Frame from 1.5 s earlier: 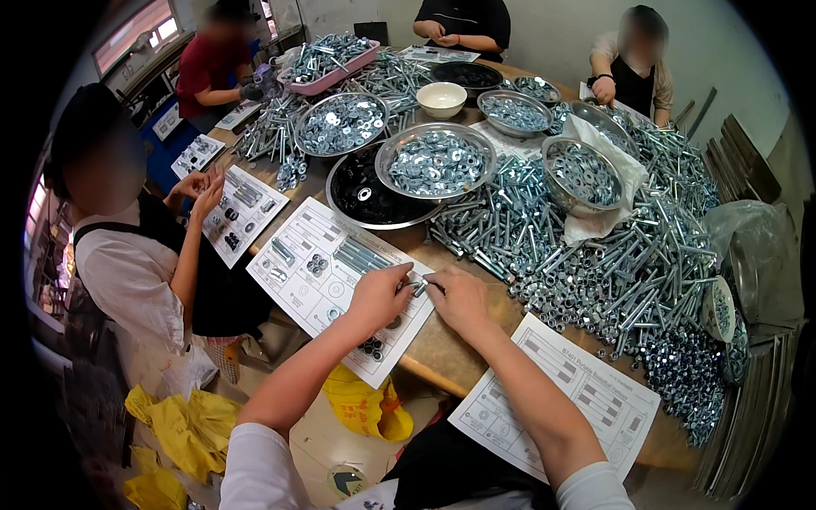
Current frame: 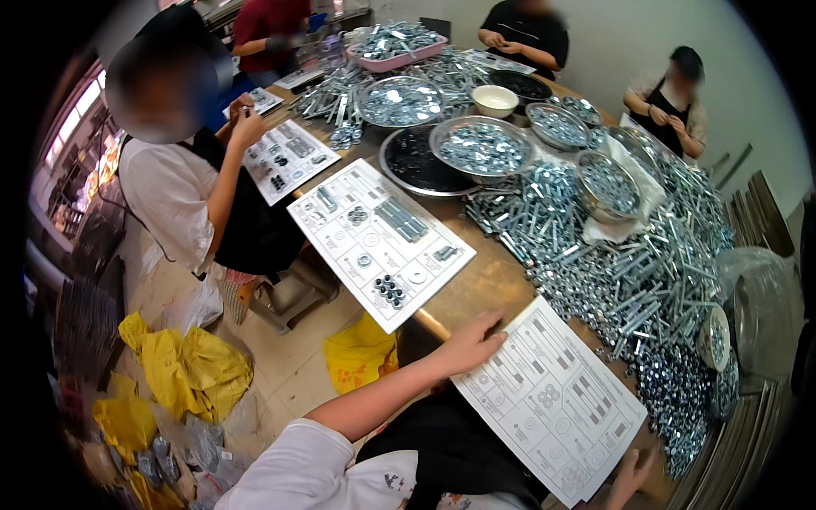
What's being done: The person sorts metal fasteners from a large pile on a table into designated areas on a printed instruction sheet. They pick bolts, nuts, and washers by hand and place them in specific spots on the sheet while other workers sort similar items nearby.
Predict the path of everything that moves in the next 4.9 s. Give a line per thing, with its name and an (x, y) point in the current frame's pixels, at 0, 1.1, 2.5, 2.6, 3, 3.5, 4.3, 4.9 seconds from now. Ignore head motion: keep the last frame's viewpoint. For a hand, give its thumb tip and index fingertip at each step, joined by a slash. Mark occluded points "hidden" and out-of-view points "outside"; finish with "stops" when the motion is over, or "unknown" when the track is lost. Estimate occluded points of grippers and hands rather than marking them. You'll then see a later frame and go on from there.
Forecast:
left hand: (504, 336)/(504, 309) (626, 324)/(624, 310) (577, 385)/(593, 380) (574, 394)/(588, 385) (566, 405)/(580, 363) (580, 377)/(588, 369) (562, 400)/(587, 372) (569, 405)/(591, 377)
right hand: (636, 450)/(651, 440) (647, 338)/(649, 333) (611, 336)/(618, 344) (610, 332)/(618, 342) (638, 359)/(636, 364) (589, 396)/(597, 390) (599, 399)/(611, 391) (587, 426)/(603, 408)

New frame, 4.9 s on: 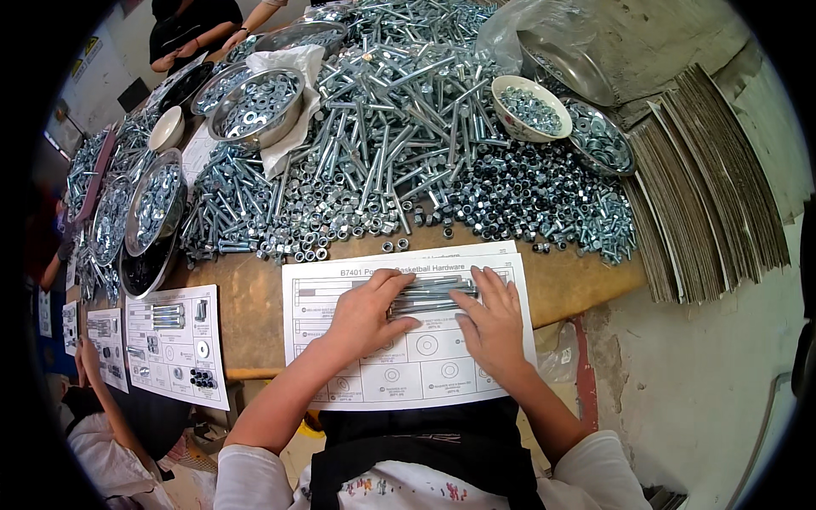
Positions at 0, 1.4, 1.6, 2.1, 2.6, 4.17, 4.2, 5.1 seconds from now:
bunch of long bolts: (431, 295) (428, 294) (427, 293) (413, 296) stops
left hand: (415, 323)/(410, 278) (415, 318)/(408, 277) (413, 317)/(409, 276) (310, 264)/(305, 242) (240, 258)/(240, 254) (317, 369)/(314, 355) (318, 369)/(316, 354) (292, 367)/(294, 354)
right hand: (463, 317)/(458, 291) (459, 329)/(479, 279) (451, 333)/(472, 281) (427, 286)/(430, 242) (272, 224)/(282, 211) (410, 227)/(410, 214) (444, 183)/(444, 174) (375, 321)/(372, 314)

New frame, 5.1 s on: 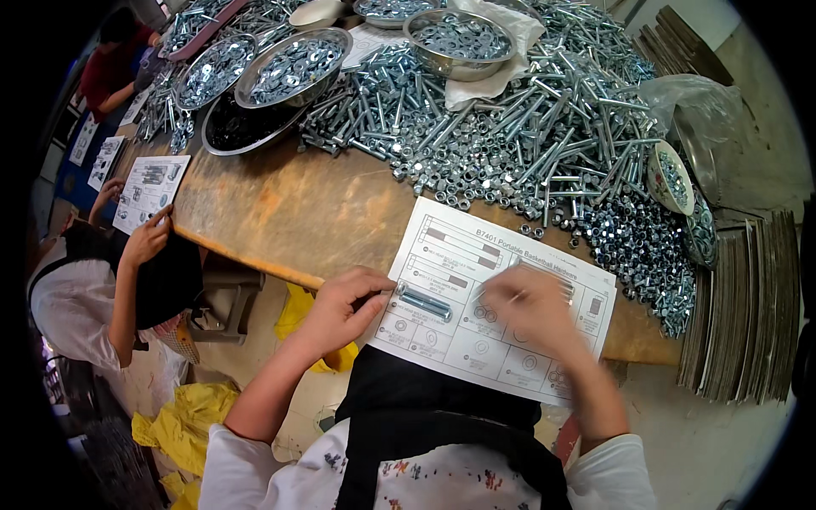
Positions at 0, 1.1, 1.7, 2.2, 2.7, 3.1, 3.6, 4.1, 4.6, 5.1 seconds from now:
silver hex nut: hidden hidden hidden (429, 362) (508, 315) (499, 308) stops
silver hex nut: hidden hidden hidden hidden (528, 229) (528, 229) (524, 228) (486, 314) (479, 310) (473, 311)
silver hex nut: hidden hidden hidden hidden (541, 233) (541, 233) (538, 233) (498, 320) (491, 316) (488, 317)
left hand: (382, 298)/(391, 285) (422, 194)/(416, 183) (481, 301)/(487, 298) (411, 298)/(420, 293) (463, 323)/(470, 298) (488, 301)/(479, 293) (519, 235)/(511, 226) (477, 318)/(480, 301) (472, 319)/(485, 289) (552, 228)/(560, 217)
right hand: (498, 290)/(497, 282) (459, 207)/(472, 202) (506, 301)/(503, 289) (456, 365)/(461, 346) (498, 323)/(507, 308) (490, 318)/(499, 302) (540, 240)/(544, 231) (498, 325)/(505, 312) (492, 326)/(501, 299) (563, 241)/(574, 237)

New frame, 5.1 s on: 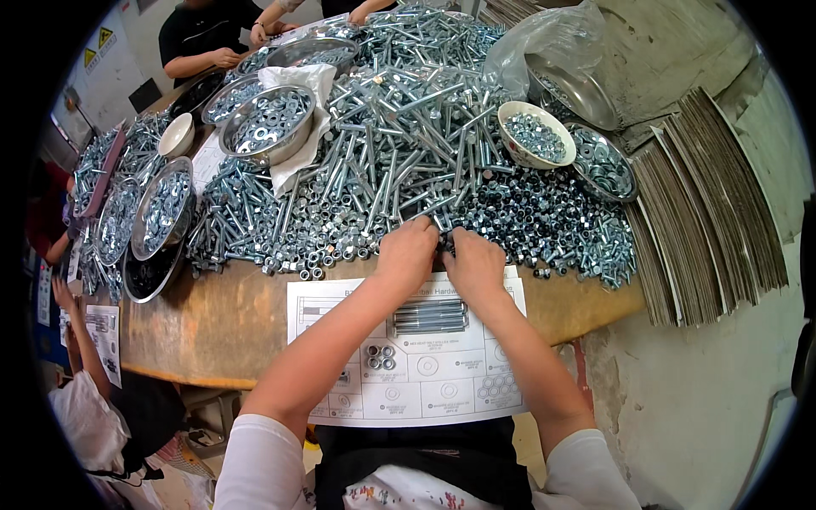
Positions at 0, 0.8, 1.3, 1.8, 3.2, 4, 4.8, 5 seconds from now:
bunch of dark lock nuts: hidden (435, 255) (438, 260) (448, 258) (498, 393) stops
bunch of dark lock nuts: hidden hidden hidden hidden (546, 280) (503, 368) (498, 383) (498, 383)
short silver bolt: hidden hidden hidden hidden hidden hidden (582, 273) (564, 281)
left hand: (429, 250)/(433, 236) (417, 263)/(422, 245) (425, 268)/(426, 254) (436, 266)/(438, 258) (530, 282)/(532, 275) (483, 380)/(483, 368) (573, 289)/(570, 277) (574, 281)/(568, 274)
right hand: (448, 256)/(457, 248) (458, 259)/(459, 253) (455, 261)/(457, 255) (458, 257)/(459, 255) (553, 287)/(553, 279) (515, 370)/(515, 361) (589, 273)/(597, 269) (586, 274)/(594, 270)

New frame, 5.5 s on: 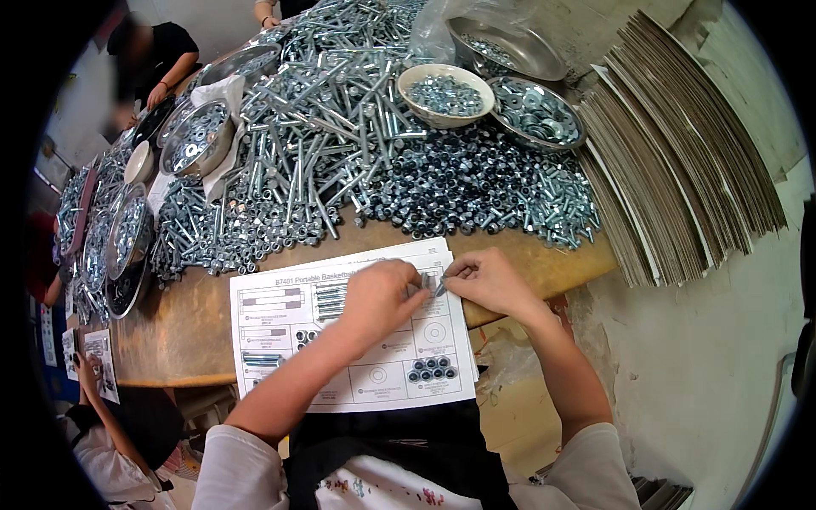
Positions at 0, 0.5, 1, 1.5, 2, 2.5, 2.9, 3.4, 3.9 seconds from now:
large flat washer: hidden hidden (559, 130) (461, 278) (432, 334) stops
left hand: (425, 293)/(414, 285) (434, 305)/(423, 298) (439, 305)/(418, 294) (335, 287)/(327, 287) (309, 321)/(302, 322) (252, 286)/(250, 284) (223, 297)/(223, 296) (213, 325)/(212, 323) (201, 303)/(210, 297)
right hand: (451, 281)/(451, 277) (439, 279)/(440, 273) (560, 135)/(562, 136) (481, 267)/(478, 261) (448, 327)/(448, 322) (322, 113)/(320, 109) (228, 118)/(223, 117) (223, 115)/(225, 112) (214, 112)/(220, 107)

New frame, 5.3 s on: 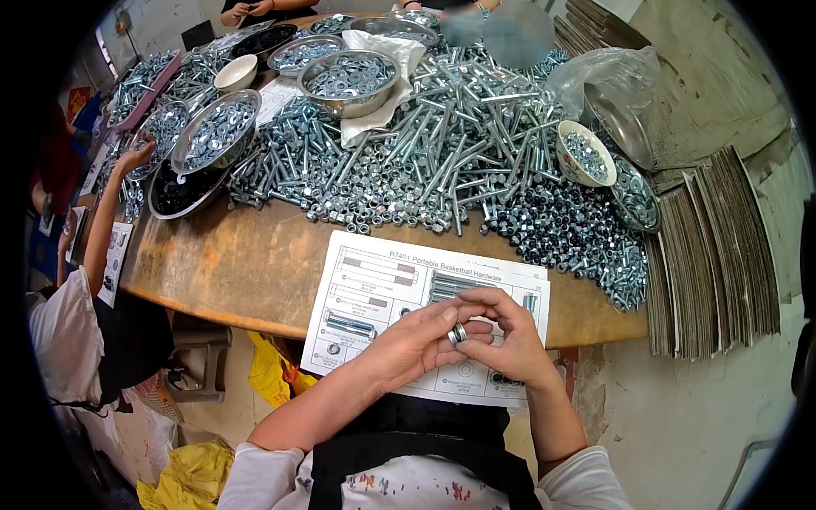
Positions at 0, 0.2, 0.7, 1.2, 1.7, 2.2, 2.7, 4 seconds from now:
small stack of washers: (456, 334) (453, 340) (464, 337) (465, 350) (473, 368) (451, 359) (461, 390) hidden
left hand: (456, 309)/(480, 307) (454, 314)/(478, 311) (449, 319)/(466, 331) (458, 332)/(468, 358) (464, 353)/(478, 371) (442, 346)/(461, 354) (455, 372)/(469, 389) (477, 423)/(482, 442)
right hand: (460, 347)/(459, 297) (460, 353)/(458, 305) (467, 348)/(468, 301) (469, 359)/(474, 303) (474, 376)/(482, 330) (457, 366)/(456, 328) (466, 394)/(468, 359) (472, 375)/(468, 356)

